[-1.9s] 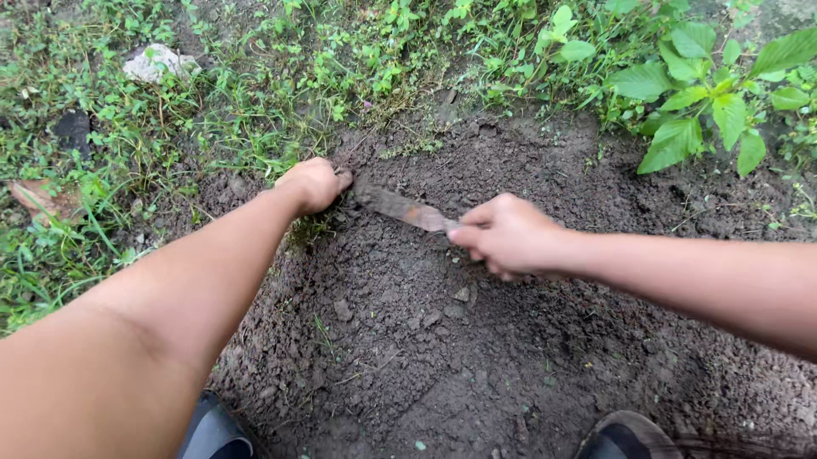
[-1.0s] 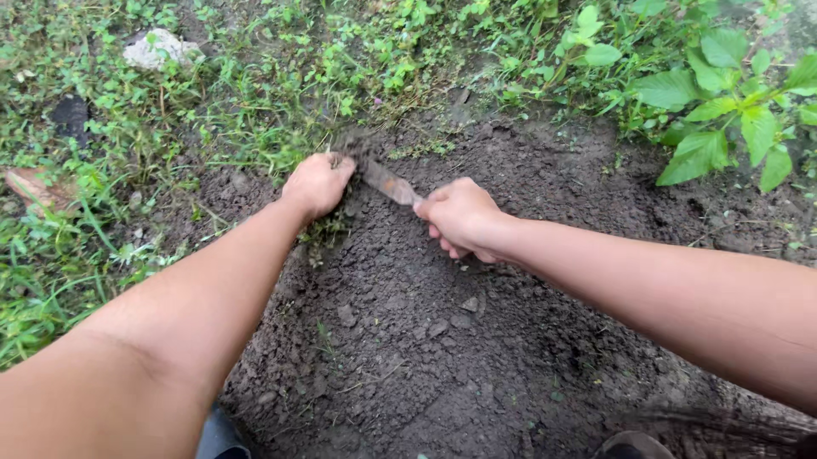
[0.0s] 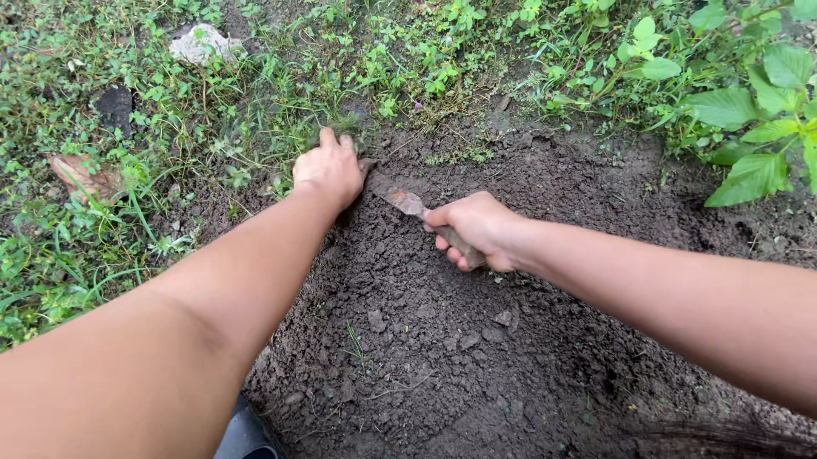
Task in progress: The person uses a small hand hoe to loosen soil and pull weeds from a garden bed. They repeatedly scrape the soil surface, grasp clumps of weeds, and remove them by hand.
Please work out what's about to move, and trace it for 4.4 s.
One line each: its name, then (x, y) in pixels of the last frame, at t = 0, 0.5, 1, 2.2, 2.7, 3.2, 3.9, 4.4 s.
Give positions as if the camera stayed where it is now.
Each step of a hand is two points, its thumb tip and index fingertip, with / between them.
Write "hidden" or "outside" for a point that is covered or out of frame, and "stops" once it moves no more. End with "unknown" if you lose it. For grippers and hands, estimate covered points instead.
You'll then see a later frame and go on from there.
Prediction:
rusty hand weeding blade: (414, 207) (413, 195) (414, 183) (413, 144) (435, 143) (453, 147) (467, 152) (441, 144)
clump of pulled weeds: (334, 143) (300, 199) (268, 208) (384, 196) (365, 204) (340, 185) (323, 183) (275, 173)
left hand: (359, 164)/(346, 141) (314, 144)/(297, 145) (300, 180)/(288, 158) (378, 223)/(383, 183) (371, 191)/(380, 168) (359, 138)/(346, 143) (386, 144)/(380, 141) (254, 130)/(255, 107)
right hand: (429, 218)/(433, 232) (429, 213)/(434, 209) (450, 203)/(445, 189) (449, 161)/(442, 154) (473, 155)/(456, 149) (488, 153)/(485, 149) (492, 159)/(505, 174) (469, 145)/(484, 163)

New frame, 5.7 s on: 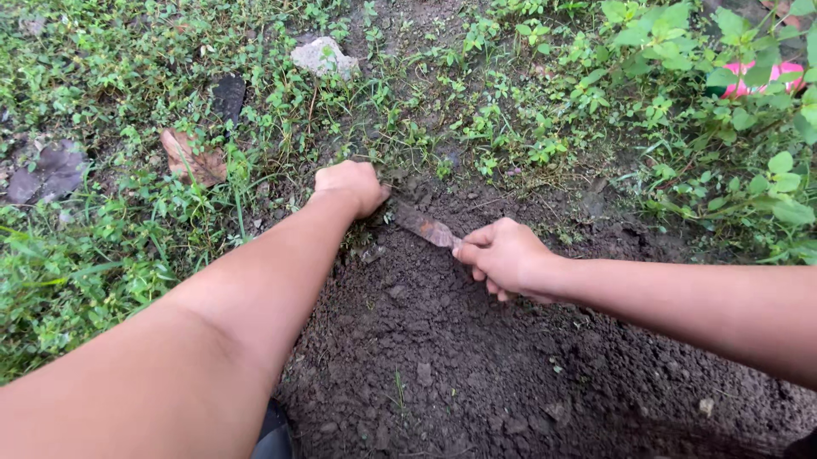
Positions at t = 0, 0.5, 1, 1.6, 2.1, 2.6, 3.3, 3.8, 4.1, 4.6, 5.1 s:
rusty hand weeding blade: (440, 236) (450, 235) (473, 246) (449, 242) (466, 239) (424, 232) (451, 238) (514, 266) (485, 250) (480, 232) (502, 230)
clump of pulled weeds: (366, 222) (346, 240) (285, 209) (383, 225) (309, 227) (361, 215) (308, 223) (439, 205) (347, 189) (406, 208) (347, 186)
left hand: (388, 192)/(366, 191) (371, 190)/(343, 199) (279, 172)/(263, 140) (380, 209)/(371, 206) (311, 178)/(308, 167) (350, 190)/(345, 193) (327, 172)/(319, 170) (426, 202)/(462, 169) (425, 180)/(421, 164) (421, 168)/(414, 167) (331, 126)/(335, 139)
right hand: (460, 254)/(464, 264) (471, 254)/(471, 234) (504, 264)/(496, 252) (471, 259)/(470, 267) (490, 248)/(489, 257) (438, 245)/(446, 256) (489, 263)/(481, 241) (539, 275)/(538, 292) (500, 261)/(496, 280) (491, 251)/(488, 263) (527, 262)/(532, 249)

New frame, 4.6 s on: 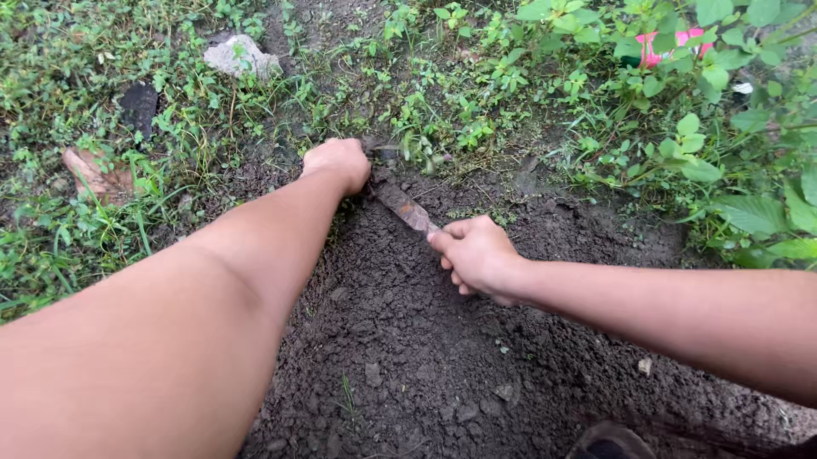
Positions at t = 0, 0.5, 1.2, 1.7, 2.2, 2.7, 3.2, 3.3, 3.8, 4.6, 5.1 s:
rusty hand weeding blade: (421, 221) (440, 217) (421, 187) (441, 213) (413, 217) (398, 188) (447, 216) (476, 233) (589, 240) (551, 245) (596, 242)
clump of pulled weeds: (350, 204) (282, 187) (294, 244) (271, 206) (333, 208) (271, 182) (313, 210) (317, 193) (450, 266) (433, 245) (420, 209)
left hand: (360, 162)/(354, 161) (255, 124)/(264, 138) (315, 264)/(357, 179) (278, 177)/(261, 138) (324, 184)/(330, 152) (266, 152)/(248, 144) (331, 191)/(312, 152) (338, 201)/(309, 159) (452, 259)/(473, 230) (436, 239)/(465, 206) (485, 193)/(483, 177)
right hand: (434, 238)/(433, 250) (466, 245)/(471, 232) (440, 203)/(450, 215) (465, 221)/(474, 240) (428, 217)/(429, 240) (415, 199)/(422, 217) (474, 233)/(482, 251) (501, 247)/(510, 267) (617, 245)/(643, 274) (581, 253)/(594, 277) (629, 254)/(637, 278)

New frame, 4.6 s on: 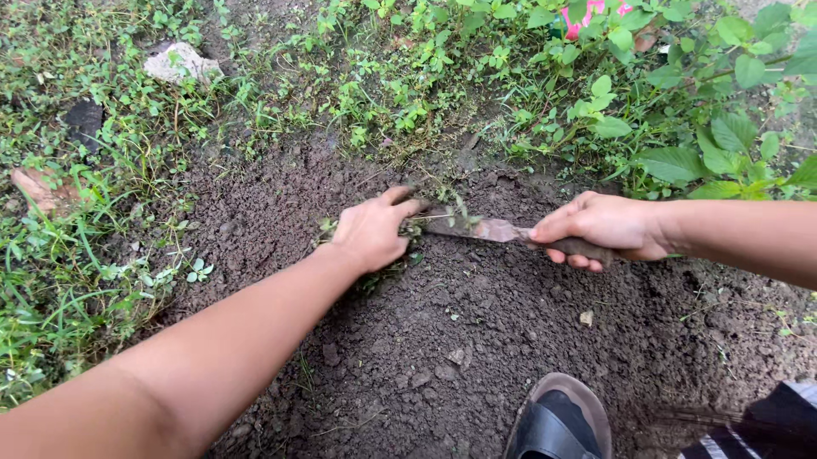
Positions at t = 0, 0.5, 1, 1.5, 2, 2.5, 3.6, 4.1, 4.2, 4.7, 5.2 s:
rusty hand weeding blade: (504, 231) (546, 223) (513, 232) (502, 164) (499, 164) (487, 190) (478, 191) (508, 158) (507, 165) (485, 161) (459, 156)
clump of pulled weeds: (396, 245) (381, 211) (395, 240) (411, 175) (374, 179) (360, 189) (303, 186) (399, 198) (393, 204) (378, 173) (379, 162)
left hand: (398, 239)/(422, 204) (441, 190)/(438, 174) (418, 213)/(406, 204) (435, 149)/(441, 124) (377, 159)/(371, 155) (389, 150)/(364, 159) (314, 165)/(313, 152) (416, 177)/(434, 144) (406, 170)/(439, 149) (391, 126)/(384, 119) (395, 116)/(385, 109)
right hand: (532, 235)/(546, 256) (576, 231)/(586, 252) (534, 240)/(542, 257) (527, 165)/(540, 176) (532, 158)/(541, 175) (510, 195)/(524, 213) (506, 201)/(508, 185) (531, 169)/(534, 184) (532, 174)/(533, 189) (507, 168)/(509, 184) (475, 166)/(479, 182)

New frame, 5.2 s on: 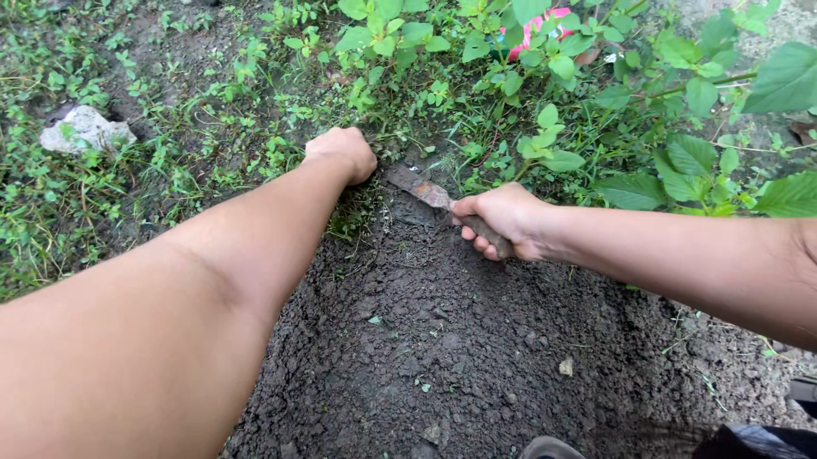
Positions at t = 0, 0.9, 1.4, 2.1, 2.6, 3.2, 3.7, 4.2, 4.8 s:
rusty hand weeding blade: (438, 198) (492, 226) (502, 199) (500, 196) (489, 199) (451, 230) (413, 222) (446, 203) (484, 177)
clump of pulled weeds: (355, 204) (399, 236) (392, 261) (378, 236) (381, 236) (338, 232) (342, 226) (328, 243) (412, 215)
left hand: (367, 156)/(356, 148) (411, 203)/(401, 189) (400, 248)/(402, 218) (391, 196)/(380, 188) (369, 209)/(386, 174) (342, 183)/(331, 180) (351, 182)/(329, 177) (361, 212)/(322, 169) (408, 179)/(405, 179)
right hand: (456, 207)/(462, 223) (521, 245)/(523, 226) (530, 219)/(532, 223) (522, 212)/(532, 230) (513, 216)/(518, 230) (474, 236)/(484, 255) (428, 231)/(432, 245) (478, 213)/(478, 204) (505, 192)/(512, 207)

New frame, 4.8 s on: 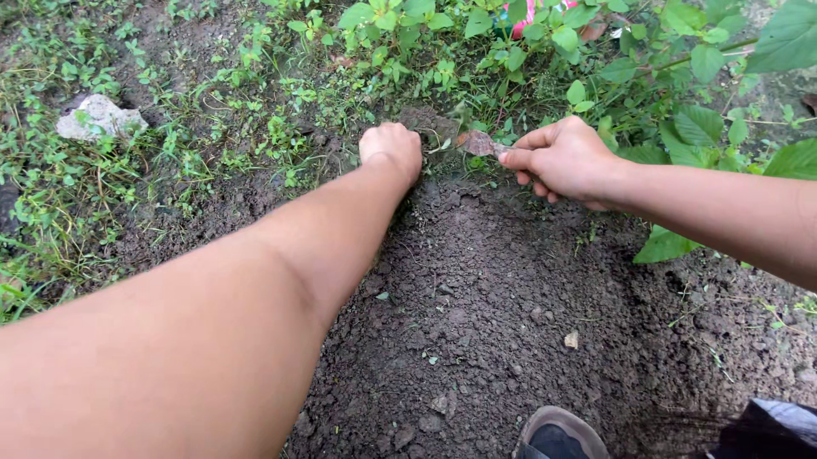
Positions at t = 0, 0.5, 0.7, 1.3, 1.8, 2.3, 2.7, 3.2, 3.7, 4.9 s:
rusty hand weeding blade: (481, 144) (489, 144) (499, 144) (484, 148) (425, 184) (392, 194) (385, 180) (459, 165) (401, 191) (387, 188)
clump of pulled weeds: (411, 189) (370, 199) (353, 202) (407, 220) (332, 212) (335, 210) (324, 211) (357, 274) (324, 226) (327, 212)
left hand: (406, 152)/(403, 152) (386, 172)/(366, 169) (365, 160)/(336, 157) (391, 215)/(406, 183) (314, 165)/(303, 160) (315, 158)/(310, 156) (306, 164)/(299, 159) (355, 245)/(369, 226) (322, 171)/(267, 174) (314, 157)/(308, 129)
right hand: (503, 158)/(510, 173) (515, 161)/(519, 171) (522, 161)/(526, 171) (509, 165)/(512, 176) (448, 182)/(456, 197) (411, 206)/(417, 221) (406, 199)/(413, 206) (489, 186)/(491, 186) (422, 192)/(431, 209) (405, 194)/(408, 210)

